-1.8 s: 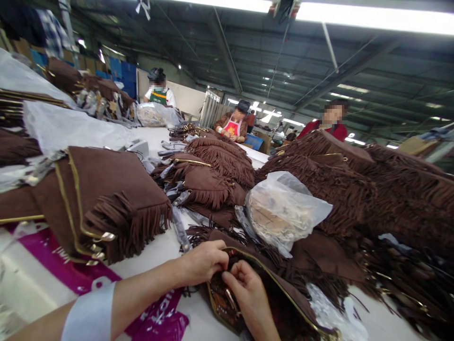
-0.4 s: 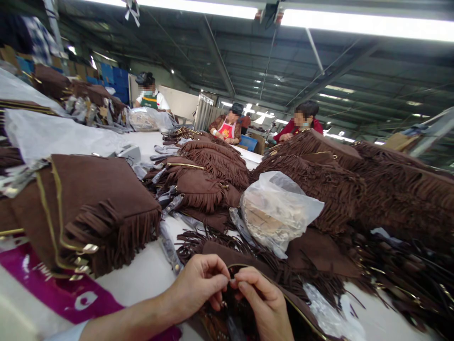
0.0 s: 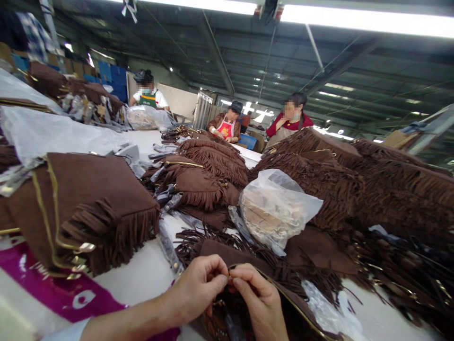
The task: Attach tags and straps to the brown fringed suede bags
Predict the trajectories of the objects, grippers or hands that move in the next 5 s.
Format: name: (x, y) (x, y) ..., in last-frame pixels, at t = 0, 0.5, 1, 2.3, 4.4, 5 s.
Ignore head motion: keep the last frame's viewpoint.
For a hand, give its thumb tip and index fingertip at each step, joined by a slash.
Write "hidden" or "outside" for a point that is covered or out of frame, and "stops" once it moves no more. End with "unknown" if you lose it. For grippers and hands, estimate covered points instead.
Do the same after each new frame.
brown fringed suede bag: (255, 282) (256, 281) (256, 278) (254, 277) (245, 295) (258, 311)
left hand: (228, 280)/(226, 283) (223, 282)/(224, 291) (222, 283)/(222, 293) (223, 288)/(225, 296) (203, 320)/outside (182, 276)/(179, 285)
right hand: (232, 279)/(228, 283) (232, 284)/(231, 289) (234, 285)/(233, 293) (234, 282)/(232, 291) outside unknown

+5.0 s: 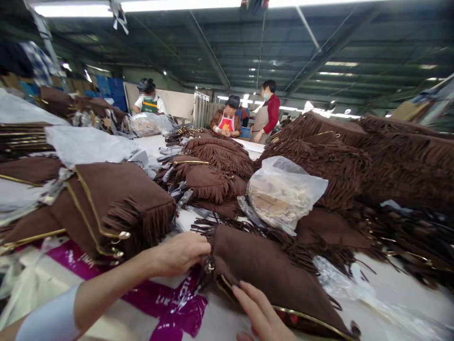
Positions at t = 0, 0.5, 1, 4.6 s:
brown fringed suede bag: (273, 279) (259, 267) (250, 257) hidden
left hand: (202, 258)/(201, 265) (199, 241)/(206, 252) (300, 333)/outside unknown

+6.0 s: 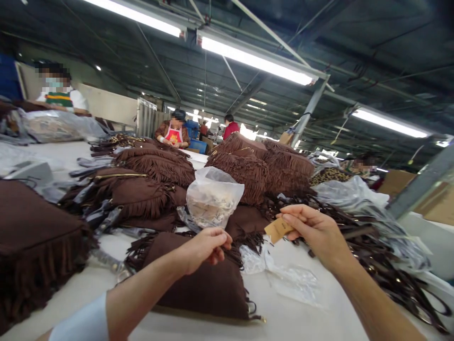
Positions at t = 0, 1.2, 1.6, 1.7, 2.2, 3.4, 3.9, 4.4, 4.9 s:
brown fringed suede bag: (199, 279) (199, 279) (199, 279) (199, 279) (197, 258) stops
brown paper hang tag: (279, 228) (237, 290) (203, 298) (194, 300) (145, 311) (155, 308) (160, 313) (160, 314) (155, 316)
plastic-wrapped strap with clasp: (108, 260) (108, 260) (99, 288) (96, 295) (84, 332) (112, 317) (109, 315) (107, 314) (104, 318)
left hand: (234, 239)/(232, 242) (202, 312)/(198, 319) (163, 312)/(151, 319) (146, 290)/(138, 304) (120, 285)/(117, 288) (135, 295)/(133, 289) (125, 287)/(132, 286) (128, 285)/(133, 283) (124, 288)/(132, 284)
right hand: (283, 215)/(280, 214) (206, 308)/(203, 272) (166, 305)/(165, 315) (161, 295)/(162, 306) (126, 283)/(128, 295) (146, 267)/(149, 277) (149, 276)/(149, 288) (148, 275)/(146, 286) (142, 282)/(128, 289)

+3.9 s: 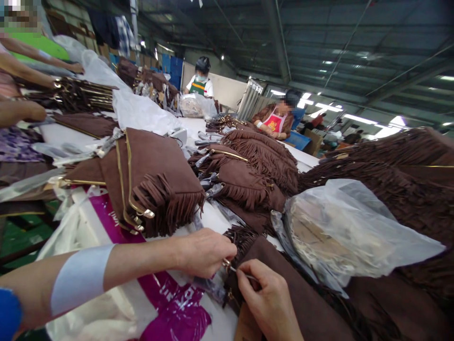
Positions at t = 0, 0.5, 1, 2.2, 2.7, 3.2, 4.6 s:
brown fringed suede bag: (291, 289) (294, 295) (291, 292) (277, 277) (276, 277) (281, 280) (293, 294)
plastic-wrapped strap with clasp: (209, 286) (209, 286) (207, 288) (160, 309) (189, 302) (158, 294) (202, 281)
left hand: (218, 262)/(224, 266) (221, 262)/(226, 265) (218, 263)/(226, 266) (222, 277)/(224, 282) (218, 294)/(222, 289) (218, 275)/(217, 285) (219, 263)/(220, 272)
right hand: (240, 271)/(237, 281) (239, 268)/(235, 277) (234, 273)/(222, 268) unknown

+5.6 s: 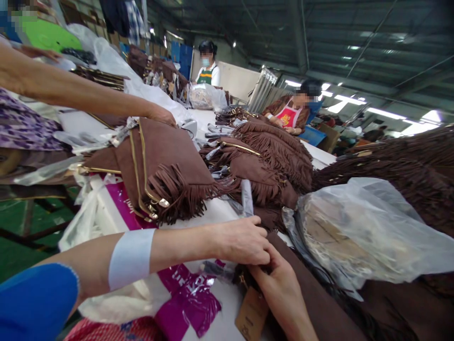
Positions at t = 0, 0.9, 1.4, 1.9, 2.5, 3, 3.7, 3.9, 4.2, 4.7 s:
brown paper hang tag: (252, 314) (250, 310) (250, 311) (249, 310) (236, 282) (236, 281) (238, 280) (241, 279) (247, 274) hidden
left hand: (259, 257)/(252, 261) (236, 255)/(240, 260) (229, 251)/(236, 259) (236, 255)/(237, 262) (236, 235)/(237, 237) (242, 244)/(239, 246) (234, 241)/(233, 245) (228, 241)/(231, 243) (231, 242)/(234, 239) (230, 241)/(239, 232)
right hand: (248, 257)/(247, 244) (247, 254)/(249, 233) (245, 256)/(244, 240) (245, 256)/(244, 242) (237, 247)/(234, 246) (239, 246)/(237, 255) (244, 245)/(244, 259) (245, 243)/(246, 255) (257, 247)/(251, 243) (264, 253)/(257, 238)

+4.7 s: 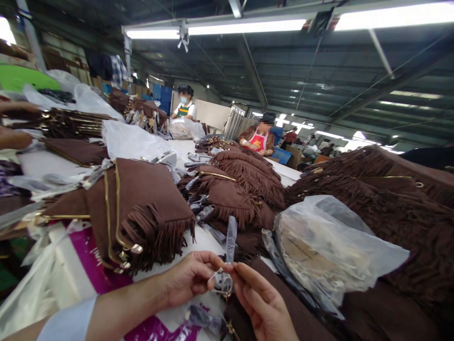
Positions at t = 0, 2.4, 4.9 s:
brown fringed suede bag: (151, 204) (144, 202) (270, 310)
left hand: (212, 281)/(221, 267) (145, 189)/(151, 179) (196, 264)/(206, 264)
right hand: (245, 288)/(240, 270) (256, 211)/(253, 218) (339, 333)/(335, 327)

